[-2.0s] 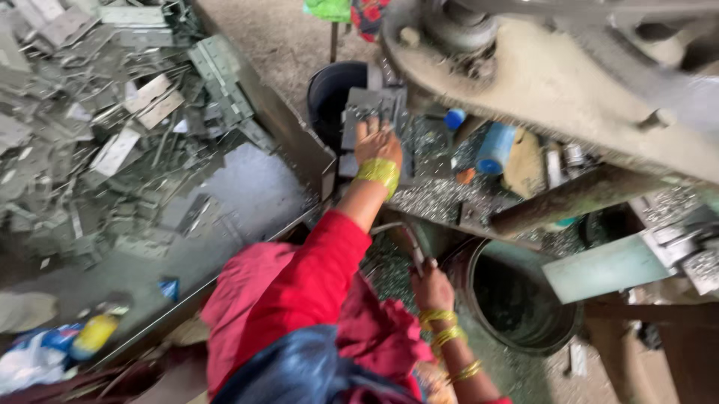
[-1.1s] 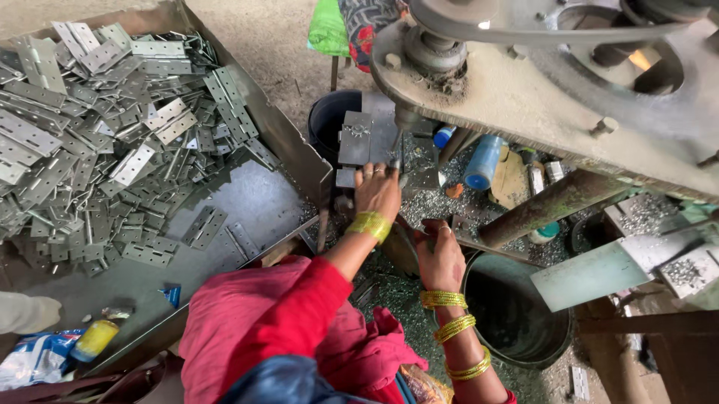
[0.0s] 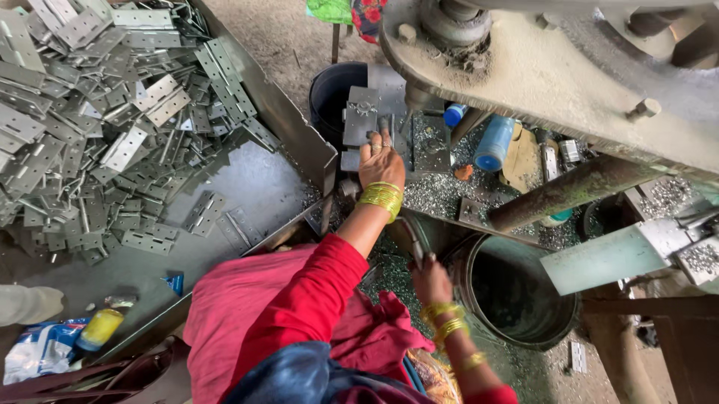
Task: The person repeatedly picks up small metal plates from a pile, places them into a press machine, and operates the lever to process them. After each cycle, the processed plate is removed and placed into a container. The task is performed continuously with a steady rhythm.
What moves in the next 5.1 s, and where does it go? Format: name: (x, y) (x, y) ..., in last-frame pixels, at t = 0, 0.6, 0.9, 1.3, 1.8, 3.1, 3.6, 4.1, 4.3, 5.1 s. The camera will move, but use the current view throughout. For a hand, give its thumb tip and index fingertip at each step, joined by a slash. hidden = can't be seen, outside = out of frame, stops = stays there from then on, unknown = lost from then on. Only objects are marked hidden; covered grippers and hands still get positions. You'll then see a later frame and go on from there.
bent metal press lever: (413, 241) (417, 241) (416, 245) (405, 206) (412, 197) (408, 209) (406, 210) (407, 234) (413, 224) (416, 227)
steel hinge plate: (389, 130) (381, 122) (386, 117) (387, 105) stops
steel hinge plate: (203, 213) (203, 213) (203, 213) (203, 213) (213, 209) (323, 189) (387, 154) (385, 141) (388, 133) (378, 114)
left hand: (390, 159)/(385, 151) (387, 154)/(386, 146) (392, 142)/(386, 129) (335, 223)/(342, 211) (229, 211)/(196, 198) (310, 181)/(307, 160) (382, 176)/(378, 166) (386, 164)/(382, 153) (382, 165)/(378, 156) (385, 142)/(385, 129)
right hand: (413, 261)/(424, 261) (414, 264)/(427, 259) (414, 271)/(428, 264) (435, 238)/(438, 228) (448, 215)/(445, 212) (416, 239)/(425, 228) (407, 241)/(423, 212) (407, 257)/(421, 255) (417, 257)/(432, 254) (415, 257)/(428, 255)

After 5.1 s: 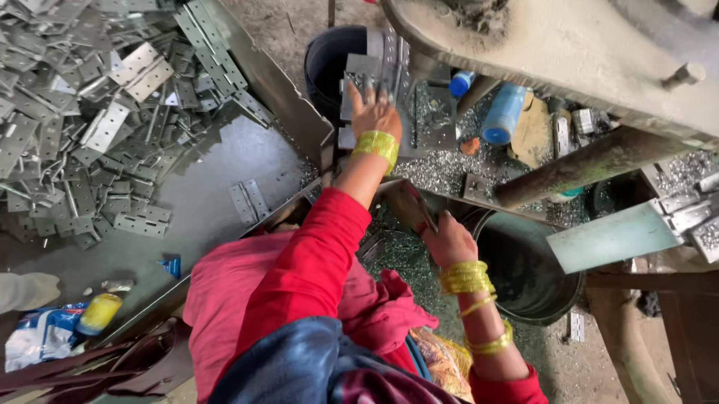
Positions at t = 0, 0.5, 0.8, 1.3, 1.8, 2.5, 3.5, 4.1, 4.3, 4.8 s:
bent metal press lever: (421, 205) (413, 195) (420, 195) (415, 184) (419, 207) (419, 213) (424, 204) (433, 175) (441, 176) (428, 172)
steel hinge plate: (382, 84) (395, 124) (418, 102) (397, 112) (392, 106) (386, 101) (392, 73) hidden hidden hidden
steel hinge plate: (248, 201) (248, 201) (248, 201) (248, 201) (248, 201) (248, 201) (248, 201) (248, 201) (271, 196) (259, 203)
left hand: (389, 115)/(389, 101) (389, 143)/(384, 127) (411, 128)/(415, 118) (389, 149)/(385, 140) (390, 142)/(387, 132) (388, 129)/(383, 118) (390, 107)/(387, 92) (242, 190)/(222, 178) (275, 192)/(261, 176) (252, 197)/(252, 196)
right hand: (419, 236)/(432, 233) (429, 212)/(444, 193) (423, 200)/(431, 191) (418, 201)/(434, 177) (418, 237)/(434, 233) (418, 234)/(429, 233) (434, 230)/(446, 221) (482, 197)/(475, 183) (488, 195)/(485, 180) (455, 190)/(457, 179)

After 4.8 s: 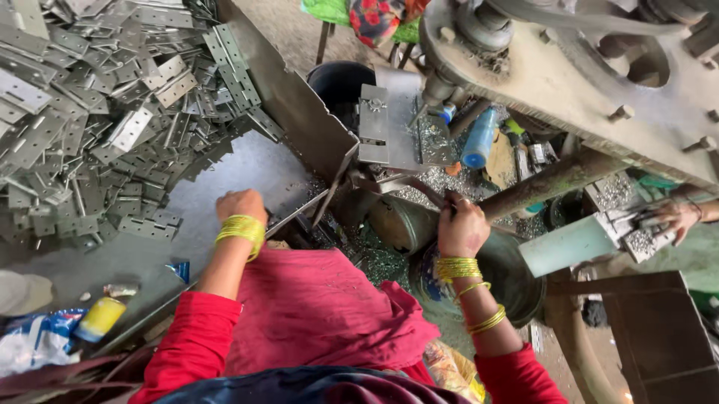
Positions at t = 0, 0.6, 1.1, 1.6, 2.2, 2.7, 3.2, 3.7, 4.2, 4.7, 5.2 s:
bent metal press lever: (425, 189) (419, 203) (408, 224) (409, 214) (405, 225) (404, 227) (420, 198) (414, 194) (405, 218) (408, 212) (406, 221)
steel hinge plate: (263, 213) (397, 151) (394, 136) (389, 119) (392, 114) (391, 103) (424, 140) (399, 140) (387, 137) (394, 124) (392, 115)
left hand: (253, 209)/(252, 208) (393, 170)/(389, 169) (388, 156)/(383, 150) (387, 147)/(384, 141) (387, 142)/(384, 134) (390, 139)/(385, 120) (405, 161)/(414, 151) (393, 164)/(386, 163) (388, 159)/(385, 153) (388, 154)/(383, 150) (384, 139)/(378, 131)
right hand: (448, 204)/(449, 195) (429, 225)/(427, 208) (404, 244)/(415, 243) (409, 237)/(420, 236) (407, 246)/(415, 247) (399, 252)/(408, 249) (430, 201)/(429, 198) (418, 206)/(422, 200) (406, 240)/(413, 238) (406, 240)/(416, 240) (407, 243)/(415, 244)

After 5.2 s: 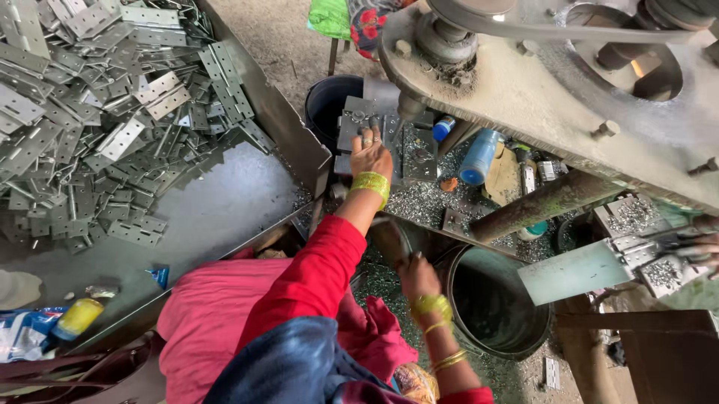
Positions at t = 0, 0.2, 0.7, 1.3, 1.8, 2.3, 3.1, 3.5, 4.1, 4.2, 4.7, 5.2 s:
bent metal press lever: (401, 238) (400, 230) (403, 228) (394, 206) (394, 206) (394, 206) (397, 204) (397, 209) (394, 207) (395, 209) (397, 231) (398, 227)
steel hinge plate: (137, 230) (137, 230) (137, 230) (152, 258) (150, 230) (214, 234) (232, 227) (374, 179) (375, 159) (376, 156) (378, 145) (376, 135)
left hand: (378, 153)/(374, 144) (380, 151)/(378, 142) (382, 175)/(373, 170) (180, 250)/(169, 244) (176, 233)/(131, 224) (220, 241)/(204, 212) (220, 216)/(219, 212) (375, 189)/(376, 184) (378, 177)/(376, 163) (377, 177)/(375, 167) (375, 169)/(374, 159) (372, 161)/(371, 149)
right hand: (403, 261)/(413, 262) (401, 261)/(412, 262) (412, 259)/(422, 251) outside outside/(336, 392) outside (404, 234)/(420, 224) (397, 237)/(413, 225) (392, 235)/(408, 216) (395, 233)/(410, 219) (396, 256)/(406, 256) (398, 251)/(409, 253)

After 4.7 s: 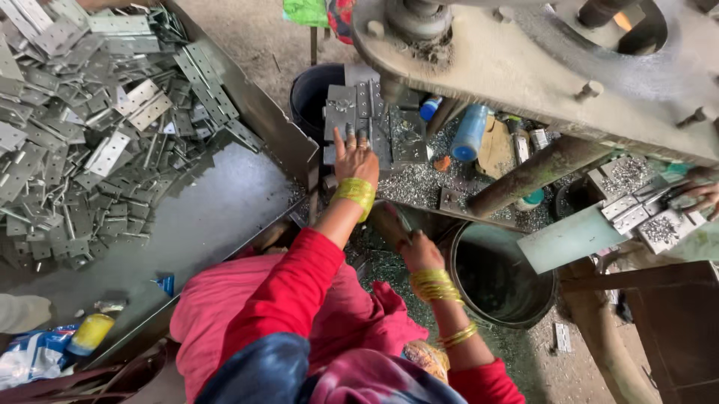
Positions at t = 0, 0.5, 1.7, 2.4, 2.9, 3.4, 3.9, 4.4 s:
bent metal press lever: (397, 217) (397, 212) (398, 212) (392, 195) (395, 227) (396, 227) (401, 223) (401, 220)
steel hinge plate: (367, 132) (365, 122) (365, 113) (369, 152) (370, 137) (366, 125) (364, 117) (367, 108)
left hand: (368, 157)/(366, 147) (364, 149)/(362, 137) (369, 151)/(363, 135) (381, 158)/(375, 152) (371, 158)/(368, 155) (371, 143)/(370, 137) (371, 140)/(367, 131) (371, 133)/(369, 125)
right hand: (398, 241)/(409, 240) (400, 237)/(411, 237) (408, 231)/(422, 224) (405, 200)/(409, 197) (393, 248)/(407, 244) (400, 249)/(411, 246) (398, 245)/(410, 245) (407, 241)/(419, 236)

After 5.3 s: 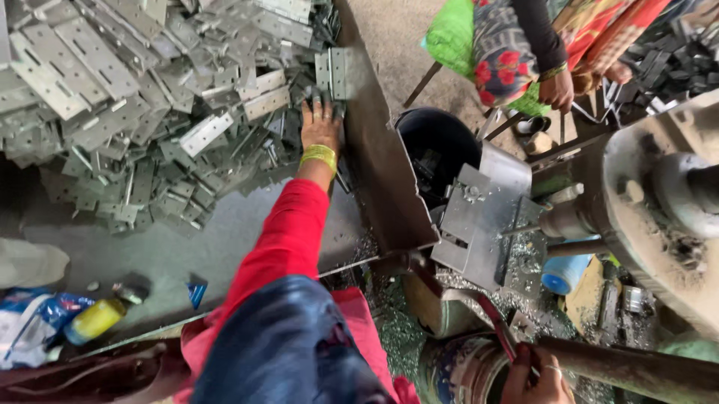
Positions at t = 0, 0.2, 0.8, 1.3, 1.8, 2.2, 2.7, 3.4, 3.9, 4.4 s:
bent metal press lever: (489, 309) (488, 308) (486, 297) (483, 293) (479, 286) (478, 292) (479, 301) (478, 308) (475, 303) (446, 314)
steel hinge plate: (322, 112) (323, 181) (302, 249) (302, 249) (302, 249) hidden hidden hidden hidden hidden
shiny steel hinge plate: (263, 94) (263, 94) (270, 95) (279, 226) (279, 226) hidden hidden hidden hidden hidden
left hand: (338, 129)/(341, 111) (341, 208)/(333, 182) (298, 101)/(288, 83) (286, 134)/(288, 107) (246, 82)/(247, 66) (285, 223)/(286, 219) (340, 211)/(353, 198) (340, 226)/(330, 216) (460, 254)/(452, 246) (460, 248)/(451, 252)
right hand: (525, 346)/(531, 345) (518, 350)/(525, 347) (520, 324)/(524, 326) (512, 322)/(518, 323) (510, 317)/(516, 318) (500, 317)/(505, 321) (496, 327)/(504, 330) (481, 340)/(491, 340) (460, 332)/(489, 313) (436, 335)/(449, 335)

